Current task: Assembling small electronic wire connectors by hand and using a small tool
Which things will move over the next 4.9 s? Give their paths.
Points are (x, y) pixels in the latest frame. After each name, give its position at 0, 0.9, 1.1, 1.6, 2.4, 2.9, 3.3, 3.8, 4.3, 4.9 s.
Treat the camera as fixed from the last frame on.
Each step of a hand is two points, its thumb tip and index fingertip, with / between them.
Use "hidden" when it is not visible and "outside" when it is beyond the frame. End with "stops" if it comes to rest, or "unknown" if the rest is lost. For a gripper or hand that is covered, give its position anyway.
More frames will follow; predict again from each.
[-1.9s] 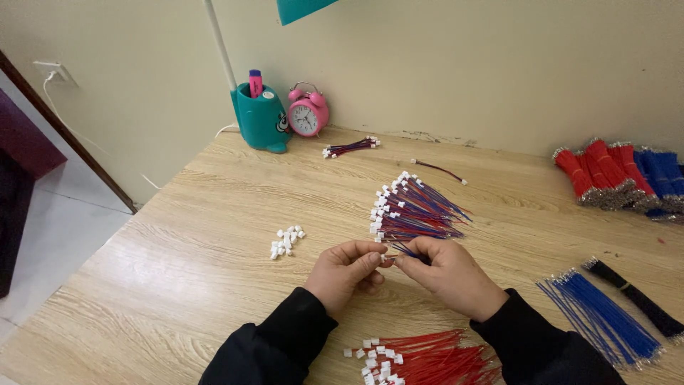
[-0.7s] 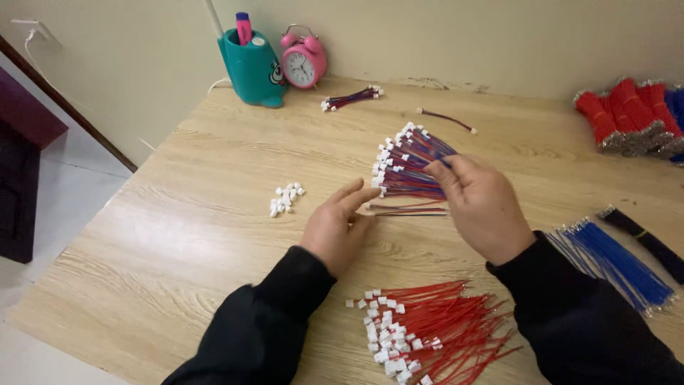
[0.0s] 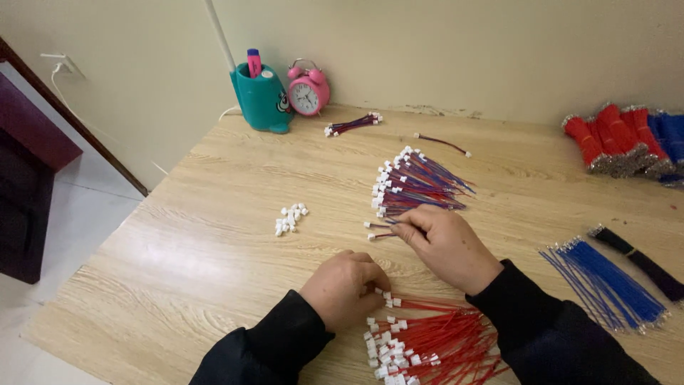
red wire with white connector: (415, 301) (367, 226) (367, 226) (372, 225) (373, 226) (372, 223) (371, 224) (371, 223) (374, 222) (375, 220)
left hand: (377, 298)/(386, 293) (380, 231)/(383, 230) (380, 231)/(383, 231) (380, 230)/(382, 231) (380, 227)/(383, 227) (378, 225)/(381, 229) (378, 227)/(381, 227) (373, 227)/(379, 218) (376, 229)/(378, 219) (375, 229)/(373, 219)
right hand: (393, 228)/(404, 238) (394, 234)/(396, 238) (391, 233)/(395, 238) (389, 231)/(394, 238) (395, 221)/(394, 226) (397, 213)/(400, 227) (389, 224)/(396, 235) (392, 230)/(396, 233) (396, 232)/(399, 235) (396, 230)/(409, 240)

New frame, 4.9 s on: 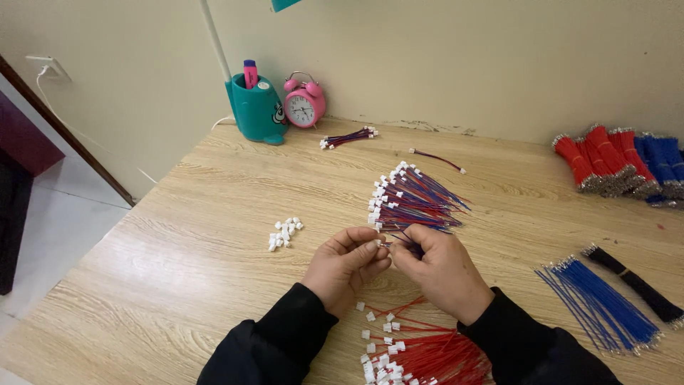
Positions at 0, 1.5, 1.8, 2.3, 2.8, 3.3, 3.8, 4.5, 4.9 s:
small bunch of blue wires: (410, 246) (405, 241) (414, 217) (410, 238) (409, 242) (405, 245) (403, 255) (400, 249) (403, 249)
red wire with white connector: (386, 246) (400, 262) (412, 269) (412, 269) (412, 269) hidden hidden hidden hidden
red wire with white connector: (390, 309) (390, 309) (390, 309) (415, 300) (407, 294) (393, 265) (382, 257) stops
left hand: (375, 248)/(372, 237) (376, 252)/(380, 242) (385, 286)/(391, 264) (399, 319)/(412, 314) (399, 321)/(404, 315) (371, 268)/(380, 259) (377, 257)/(381, 252) (371, 256)/(371, 239) (375, 257)/(371, 235)
right hand: (396, 249)/(409, 260) (406, 228)/(404, 241) (414, 220)/(414, 221) (403, 239)/(407, 244) (401, 243)/(399, 243) (397, 249)/(393, 251) (387, 260)/(391, 269) (391, 253)/(392, 258) (390, 250)/(385, 251)

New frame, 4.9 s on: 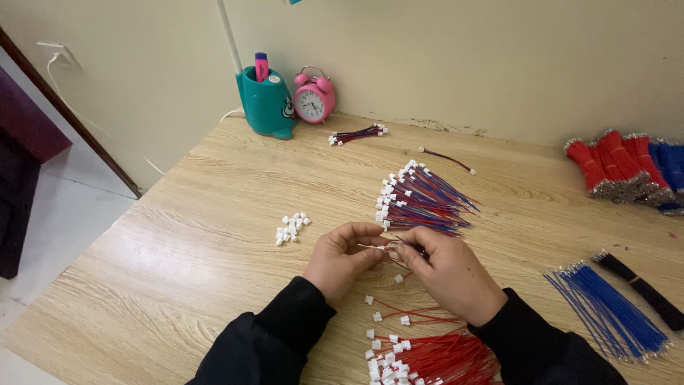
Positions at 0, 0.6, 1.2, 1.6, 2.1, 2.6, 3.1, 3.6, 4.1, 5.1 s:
small bunch of blue wires: (413, 247) (412, 248) (414, 249) (415, 249) (414, 248) (415, 248) (421, 229) (419, 244) stops
red wire with white connector: (391, 255) (393, 256) (393, 255) (395, 256) (397, 255) (399, 253) (410, 262) stops
red wire with white connector: (405, 276) (405, 276) (405, 276) (405, 276) (405, 276) (405, 276) (413, 273) (394, 254) stops
left hand: (383, 254)/(379, 232) (376, 243)/(383, 247) (377, 251)/(380, 240) (379, 249)/(382, 240) (381, 251)/(384, 240) (386, 247)/(389, 238) (414, 293)/(401, 276) (392, 264)/(392, 251) (380, 248)/(385, 237) (387, 253)/(390, 242)
right hand: (399, 248)/(394, 249) (398, 248)/(399, 252) (401, 251)/(405, 262) (402, 251)/(402, 254) (401, 250)/(401, 255) (402, 248)/(395, 250) (418, 228)/(417, 225) (409, 247)/(407, 246) stops

